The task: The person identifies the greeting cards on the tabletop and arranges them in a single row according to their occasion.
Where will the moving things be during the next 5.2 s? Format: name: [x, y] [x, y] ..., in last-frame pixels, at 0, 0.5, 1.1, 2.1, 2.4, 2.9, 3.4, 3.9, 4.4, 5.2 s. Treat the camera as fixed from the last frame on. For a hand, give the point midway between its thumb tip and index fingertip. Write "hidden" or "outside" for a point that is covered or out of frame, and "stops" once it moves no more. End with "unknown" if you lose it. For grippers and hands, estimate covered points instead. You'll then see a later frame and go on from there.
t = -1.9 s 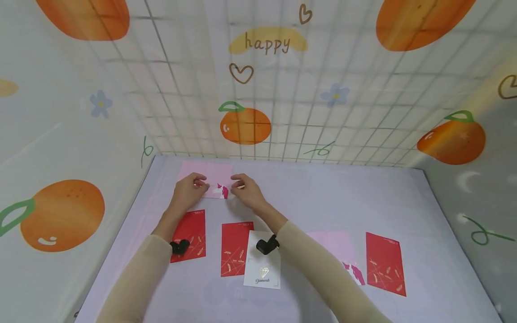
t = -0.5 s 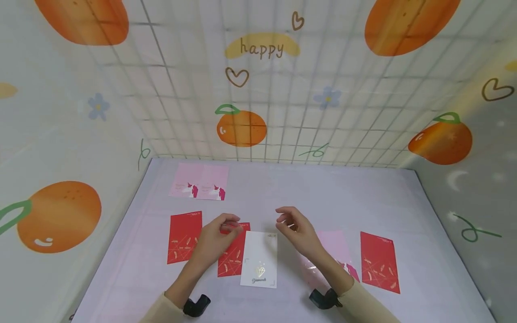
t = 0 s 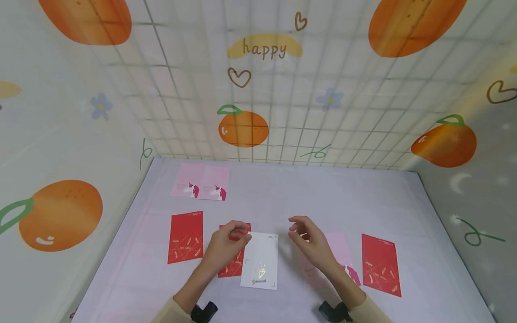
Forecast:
pink unicorn greeting card: [314, 262] [314, 262] [314, 262] [314, 262] [314, 262] [314, 262] [315, 260] [316, 261] [316, 259] [302, 255]
left hand: [249, 232] [263, 234] [284, 236] [292, 241] [293, 242] [293, 242] [293, 244] [293, 245] [293, 241] [286, 231]
right hand: [287, 226] [303, 233] [323, 232] [317, 240] [316, 240] [317, 239] [318, 239] [319, 239] [320, 234] [315, 230]

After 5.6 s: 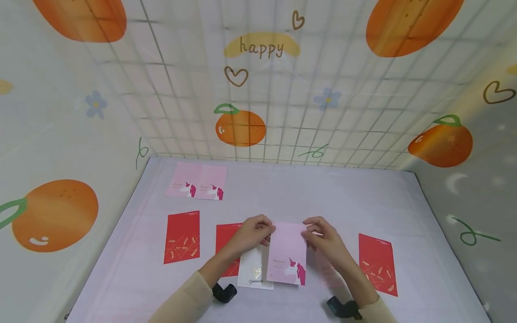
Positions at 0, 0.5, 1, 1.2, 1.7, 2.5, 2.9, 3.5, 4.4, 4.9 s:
pink unicorn greeting card: [287, 253] [270, 252] [267, 247] [273, 240] [281, 232] [280, 232] [275, 225] [271, 220] [262, 206] [247, 191]
left hand: [273, 229] [257, 229] [253, 229] [256, 234] [260, 243] [260, 244] [258, 240] [254, 235] [245, 218] [231, 202]
right hand: [301, 228] [283, 227] [281, 223] [287, 218] [297, 211] [297, 209] [291, 221] [285, 229] [276, 215] [261, 198]

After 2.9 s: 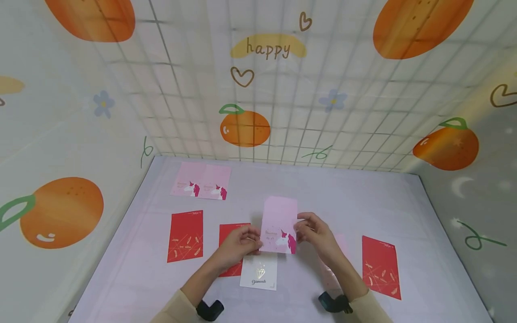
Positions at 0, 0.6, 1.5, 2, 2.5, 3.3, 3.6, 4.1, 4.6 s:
pink unicorn greeting card: [279, 225] [275, 221] [266, 207] [251, 191] [242, 181] stops
left hand: [261, 240] [258, 235] [249, 218] [235, 202] [227, 189] stops
right hand: [294, 222] [288, 229] [279, 216] [264, 199] [255, 187] stops

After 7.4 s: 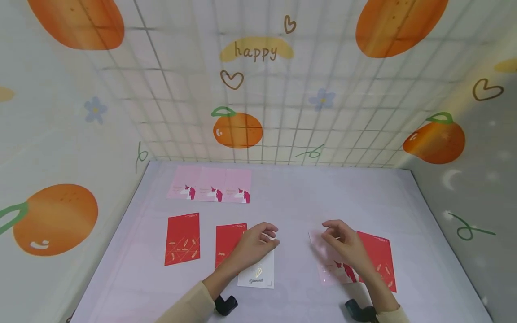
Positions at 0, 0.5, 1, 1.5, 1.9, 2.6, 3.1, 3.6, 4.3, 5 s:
left hand: [277, 236] [297, 232] [308, 233] [310, 237] [309, 238] [309, 239] [310, 240] [312, 238] [312, 234] [305, 231]
right hand: [322, 230] [340, 231] [340, 234] [337, 236] [336, 237] [336, 238] [335, 237] [337, 235] [338, 231] [334, 228]

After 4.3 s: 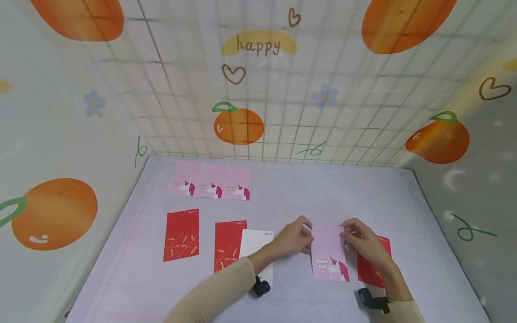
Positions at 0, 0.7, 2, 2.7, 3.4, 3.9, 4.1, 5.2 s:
pink unicorn greeting card: [329, 252] [323, 251] [278, 232] [273, 229] [275, 224] [277, 219] [277, 218] [274, 215]
left hand: [312, 233] [305, 229] [259, 214] [254, 211] [258, 213] [259, 223] [259, 225] [256, 221]
right hand: [338, 230] [334, 226] [293, 230] [288, 235] [289, 232] [291, 227] [291, 227] [287, 225]

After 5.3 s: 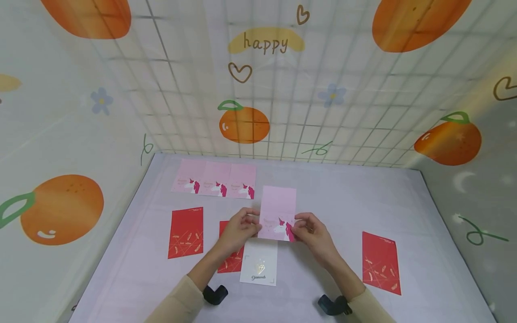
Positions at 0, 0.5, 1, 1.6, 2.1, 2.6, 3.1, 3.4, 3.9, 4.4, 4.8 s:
pink unicorn greeting card: [278, 214] [273, 203] [270, 189] [267, 179] stops
left hand: [260, 219] [256, 209] [254, 195] [253, 184] [254, 186] [255, 187] [255, 187] [255, 187] [253, 189] [247, 203] [244, 219]
right hand: [291, 223] [286, 212] [283, 196] [280, 186] [281, 187] [281, 188] [281, 187] [281, 186] [281, 186] [283, 199] [284, 212]

